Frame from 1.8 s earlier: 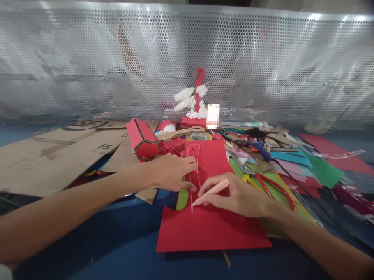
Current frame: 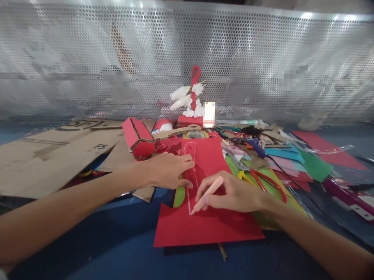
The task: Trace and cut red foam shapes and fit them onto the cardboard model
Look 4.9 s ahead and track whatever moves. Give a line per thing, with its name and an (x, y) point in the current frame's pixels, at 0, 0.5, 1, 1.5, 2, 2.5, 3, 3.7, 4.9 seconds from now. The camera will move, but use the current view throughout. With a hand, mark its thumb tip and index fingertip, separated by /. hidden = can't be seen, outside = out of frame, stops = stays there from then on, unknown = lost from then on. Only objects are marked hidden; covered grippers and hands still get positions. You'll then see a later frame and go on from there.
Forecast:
pink marker pen: (207, 195) (212, 191) (212, 190) (211, 191) (213, 186) (213, 181) (213, 189) (213, 182) (214, 178)
right hand: (208, 201)/(199, 209) (209, 197)/(203, 212) (211, 196)/(211, 201) (208, 195)/(209, 203) (211, 190)/(211, 196) (210, 185)/(207, 198) (210, 192)/(210, 201) (210, 185)/(206, 199) (211, 181)/(211, 187)

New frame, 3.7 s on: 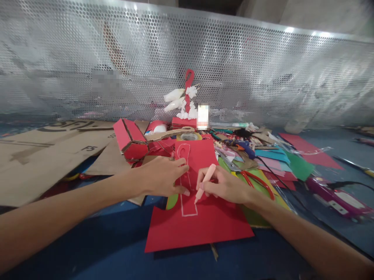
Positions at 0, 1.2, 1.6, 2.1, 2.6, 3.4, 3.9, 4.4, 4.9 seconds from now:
red foam sheet with traced outline: (198, 196) (198, 196) (198, 196) (198, 196) (198, 196) (200, 197) (198, 201) (195, 200) (205, 182)
pink marker pen: (205, 184) (206, 179) (206, 177) (206, 174) (205, 179) (222, 156) (216, 155) (216, 153) (232, 140)
left hand: (187, 192)/(182, 175) (188, 192)/(182, 174) (189, 192)/(184, 173) (189, 192)/(183, 173) (189, 192)/(184, 174) (184, 180)/(182, 172) (183, 167)/(184, 149) unknown
right hand: (203, 187)/(199, 200) (204, 183)/(204, 189) (203, 181)/(204, 188) (201, 177)/(201, 187) (203, 181)/(203, 188) (212, 158)/(206, 161) (211, 162)/(206, 154) (217, 160)/(206, 152) (229, 146)/(220, 138)

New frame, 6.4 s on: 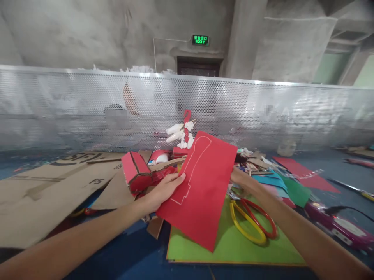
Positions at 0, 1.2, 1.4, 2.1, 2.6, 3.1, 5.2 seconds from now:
red foam sheet with traced outline: (200, 187) (206, 190) (202, 194) (197, 193) (193, 186) (193, 183) hidden
left hand: (188, 174)/(191, 180) (189, 183)/(194, 180) (181, 171)/(192, 180) (188, 186)/(189, 185) (186, 185)/(189, 184) (185, 184)/(187, 183) unknown
right hand: (216, 163)/(211, 168) (220, 174)/(216, 167) (212, 177)/(211, 172) (210, 153)/(203, 144) (202, 146)/(200, 133) (208, 151)/(202, 145) (215, 151)/(205, 150)

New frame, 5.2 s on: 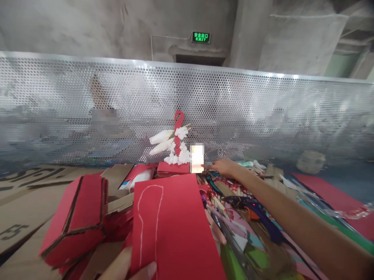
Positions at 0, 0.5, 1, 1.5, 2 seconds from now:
red foam sheet with traced outline: hidden hidden (138, 220) (101, 213) hidden
right hand: (217, 167)/(203, 165) (218, 176)/(212, 176) (207, 211)/(205, 202) (229, 240)/(228, 235) outside/(258, 278)

